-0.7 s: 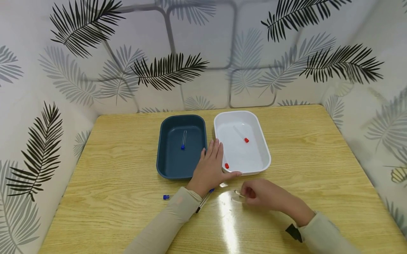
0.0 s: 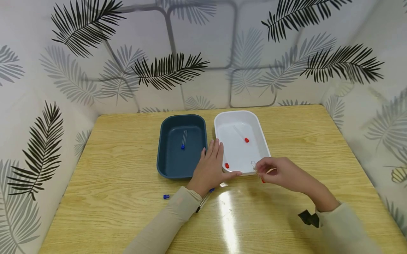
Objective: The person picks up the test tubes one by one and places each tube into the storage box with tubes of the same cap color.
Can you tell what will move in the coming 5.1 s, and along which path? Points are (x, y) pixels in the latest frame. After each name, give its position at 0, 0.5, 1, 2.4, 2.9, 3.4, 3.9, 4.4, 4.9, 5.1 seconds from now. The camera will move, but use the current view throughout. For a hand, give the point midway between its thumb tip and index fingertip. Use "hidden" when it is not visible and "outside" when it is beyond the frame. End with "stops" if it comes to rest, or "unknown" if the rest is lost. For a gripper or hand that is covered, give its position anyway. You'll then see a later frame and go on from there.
test tube with red cap: (258, 171) (264, 151) (259, 127) (235, 113) (232, 117) (231, 121) (231, 122) (230, 128) (230, 134) (229, 134)
right hand: (254, 170) (258, 149) (254, 129) (232, 115) (229, 119) (229, 121) (228, 123) (228, 129) (227, 133) (227, 134)

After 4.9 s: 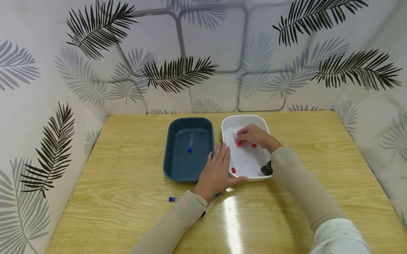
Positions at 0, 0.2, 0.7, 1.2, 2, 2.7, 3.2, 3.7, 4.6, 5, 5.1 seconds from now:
right hand: (234, 137) (234, 138) (234, 139) (233, 139) (232, 140) (232, 139) (232, 140) (232, 139) (242, 132) (247, 139) (247, 140)

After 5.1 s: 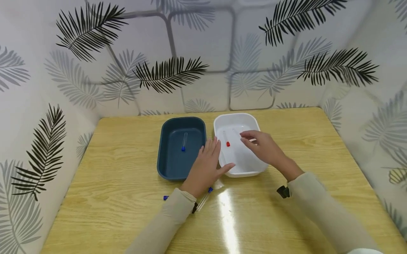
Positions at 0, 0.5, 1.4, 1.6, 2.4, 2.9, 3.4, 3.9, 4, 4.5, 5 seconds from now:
left hand: (225, 151) (196, 154) (198, 187) (203, 189) (211, 192) (211, 193) (208, 196) stops
right hand: (238, 137) (221, 147) (200, 153) unknown

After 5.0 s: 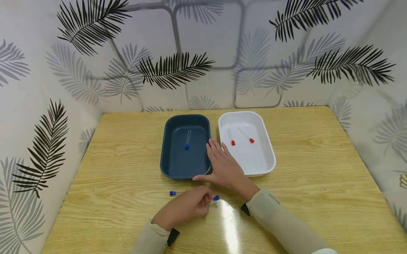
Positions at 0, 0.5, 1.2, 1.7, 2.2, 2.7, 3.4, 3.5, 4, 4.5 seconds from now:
test tube with blue cap: (208, 202) (206, 195) (184, 168) (175, 155) (179, 149) (183, 148) (186, 147) (187, 147) (190, 149) (193, 153)
left hand: (211, 196) (207, 189) (187, 161) (179, 147) (182, 142) (186, 142) (190, 140) (190, 140) (194, 142) (196, 145)

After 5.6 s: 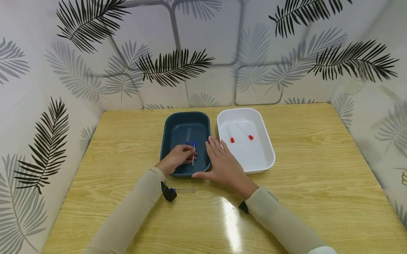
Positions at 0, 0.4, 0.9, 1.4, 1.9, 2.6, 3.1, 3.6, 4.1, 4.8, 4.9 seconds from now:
test tube with blue cap: (193, 154) (194, 155) (194, 155) (194, 155) (196, 156) (196, 155) (204, 158) stops
left hand: (197, 149) (197, 149) (197, 150) (198, 150) (200, 150) (200, 151) (200, 150) (199, 147) (190, 141) (178, 162) (179, 166)

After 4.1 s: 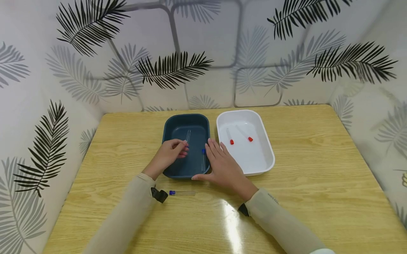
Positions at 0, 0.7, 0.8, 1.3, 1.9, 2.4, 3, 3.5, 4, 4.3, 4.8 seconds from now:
test tube with blue cap: (182, 193) (182, 193) (182, 193) (182, 193) (182, 193) (181, 192) (177, 192) (175, 191) (176, 190) (176, 191) (172, 189)
left hand: (190, 143) (178, 164) (179, 168) (185, 183) (186, 185) (185, 186) (182, 187) stops

